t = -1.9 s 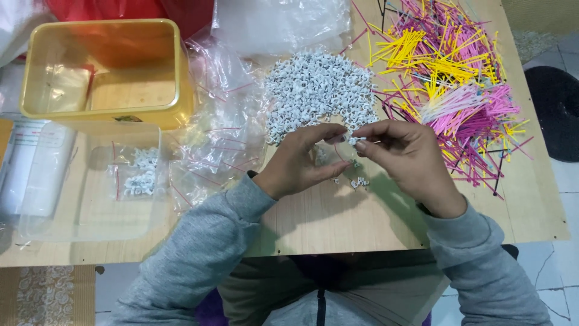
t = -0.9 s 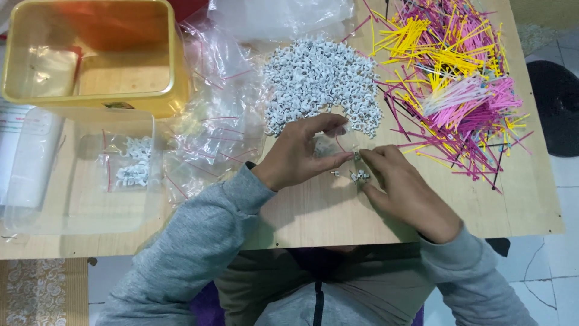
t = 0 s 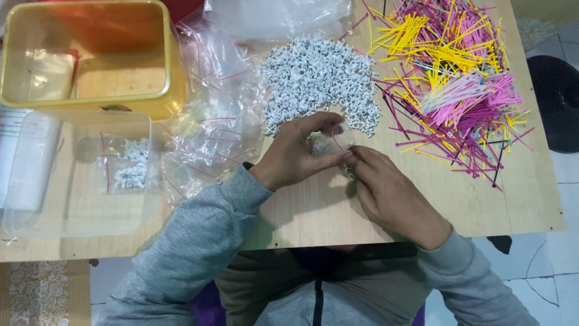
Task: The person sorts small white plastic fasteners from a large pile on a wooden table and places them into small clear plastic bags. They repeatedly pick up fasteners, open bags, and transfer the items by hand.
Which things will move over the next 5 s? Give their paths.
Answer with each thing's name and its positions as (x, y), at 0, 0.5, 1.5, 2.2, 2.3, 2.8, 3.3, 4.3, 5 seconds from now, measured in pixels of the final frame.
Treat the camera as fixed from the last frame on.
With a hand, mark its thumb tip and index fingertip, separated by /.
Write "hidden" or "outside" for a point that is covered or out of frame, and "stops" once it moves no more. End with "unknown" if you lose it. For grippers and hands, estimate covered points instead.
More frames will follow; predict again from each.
small bunch of white plastic fasteners: (348, 170) (347, 172) (357, 130) hidden hidden hidden hidden hidden hidden
right hand: (359, 180)/(342, 162) (352, 183)/(347, 177) (356, 145)/(355, 134) (349, 186)/(344, 157) (340, 188)/(337, 171) (355, 188)/(336, 174) (347, 179)/(342, 174) (369, 158)/(365, 141) (354, 181)/(343, 175)

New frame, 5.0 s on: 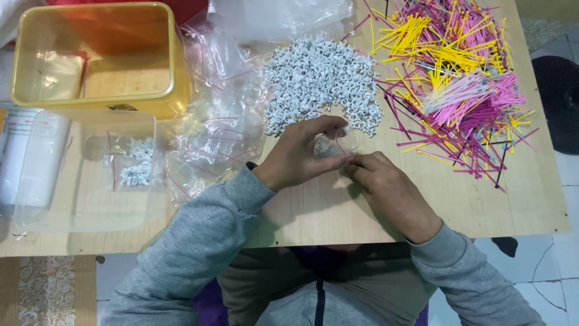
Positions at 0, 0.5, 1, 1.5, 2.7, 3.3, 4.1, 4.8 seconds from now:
small clear zip bag with red seal: (331, 146) (330, 146) (331, 149) (330, 149) (332, 147) (345, 152) (344, 140) (299, 149)
left hand: (351, 160)/(348, 124) (349, 161)/(345, 126) (350, 163)/(347, 128) (348, 162)/(346, 127) (348, 161)/(347, 118) (334, 144)/(332, 140) (329, 135)/(320, 140) (274, 160)/(268, 156)
right hand: (356, 180)/(345, 173) (359, 181)/(350, 170) (371, 150)/(368, 147) (370, 173)/(366, 155) (344, 157)/(347, 138) (359, 141)/(365, 120) (344, 154)/(346, 143) (302, 165)/(295, 150)

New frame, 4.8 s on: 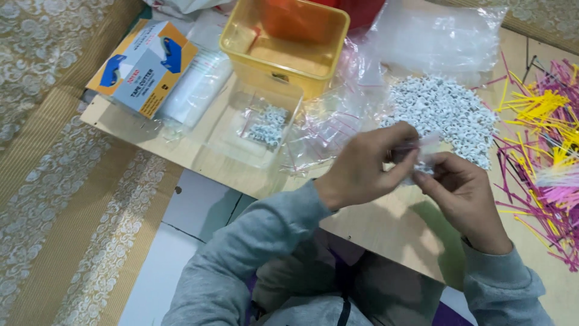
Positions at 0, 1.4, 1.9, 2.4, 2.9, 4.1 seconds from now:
small clear zip bag with red seal: (420, 161) (260, 145) stops
left hand: (417, 156)/(413, 151) (364, 163)/(375, 133) (409, 162)/(414, 155) (418, 178)/(424, 173) (423, 182)/(433, 173) (426, 179)/(438, 172)
right hand: (416, 176)/(414, 161) (460, 154)/(465, 143) (430, 171)/(428, 160) (439, 175)/(437, 166) (472, 173)/(474, 163) (470, 158)/(480, 141)

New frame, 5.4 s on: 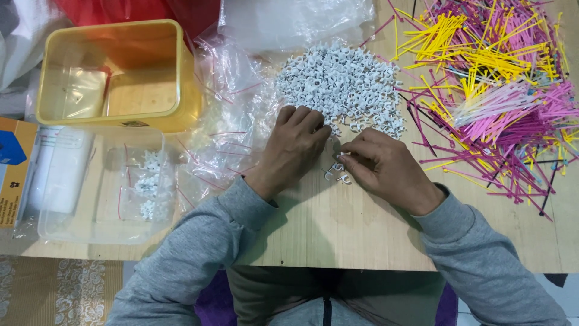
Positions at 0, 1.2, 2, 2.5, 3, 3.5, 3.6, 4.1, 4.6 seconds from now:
left hand: (326, 133)/(327, 133) (320, 140)/(323, 136) (316, 140)/(314, 137) (314, 155)/(313, 144) (317, 181)/(325, 165) (319, 163)/(325, 148) (311, 150)/(318, 138) (295, 145)/(300, 127) (298, 136)/(301, 130)
right hand: (340, 156)/(339, 149) (354, 127)/(353, 123) (342, 170)/(340, 163) (341, 170)/(340, 160) (346, 191)/(343, 156) (371, 143)/(369, 126) (375, 134)/(377, 119) (328, 146)/(332, 136) (318, 138)/(318, 125)

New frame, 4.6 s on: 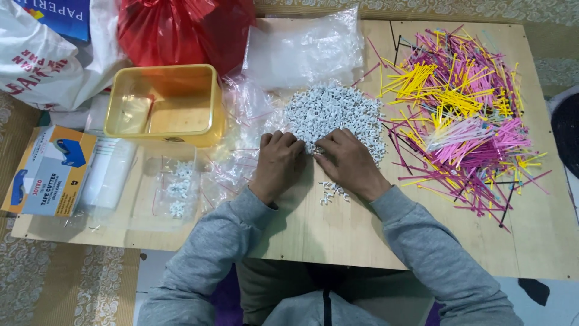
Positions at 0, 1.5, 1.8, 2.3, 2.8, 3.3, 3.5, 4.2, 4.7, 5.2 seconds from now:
left hand: (300, 153)/(303, 149) (302, 144)/(305, 145) (313, 160)/(316, 161) (322, 196)/(325, 180) (290, 171)/(293, 147) (294, 152)/(299, 145) (290, 149)/(296, 142) (293, 156)/(296, 144) (293, 145)/(298, 142) (298, 143)/(304, 136)
right hand: (315, 155)/(316, 145) (328, 150)/(327, 147) (335, 167)/(332, 162) (340, 202)/(336, 178) (330, 167)/(326, 153) (316, 150)/(317, 146) (318, 148)/(317, 144) (305, 154)/(305, 152) (336, 145)/(335, 143) (340, 159)/(333, 160)

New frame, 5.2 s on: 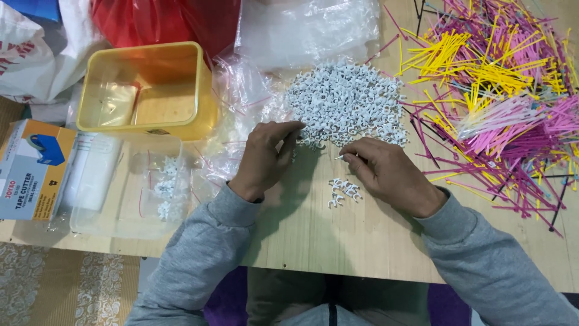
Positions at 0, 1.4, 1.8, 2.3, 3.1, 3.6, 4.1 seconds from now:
left hand: (296, 133)/(303, 126) (320, 155)/(320, 146) (324, 157)/(326, 156) (324, 172)/(327, 164) (310, 131)/(316, 124) (319, 137)/(321, 135) (323, 161)/(327, 158)
right hand: (347, 153)/(338, 153) (345, 175)/(341, 165) (347, 158)/(344, 148) (339, 140)/(336, 134) (338, 134)/(339, 134) (332, 134)/(332, 130) (351, 163)/(348, 162)

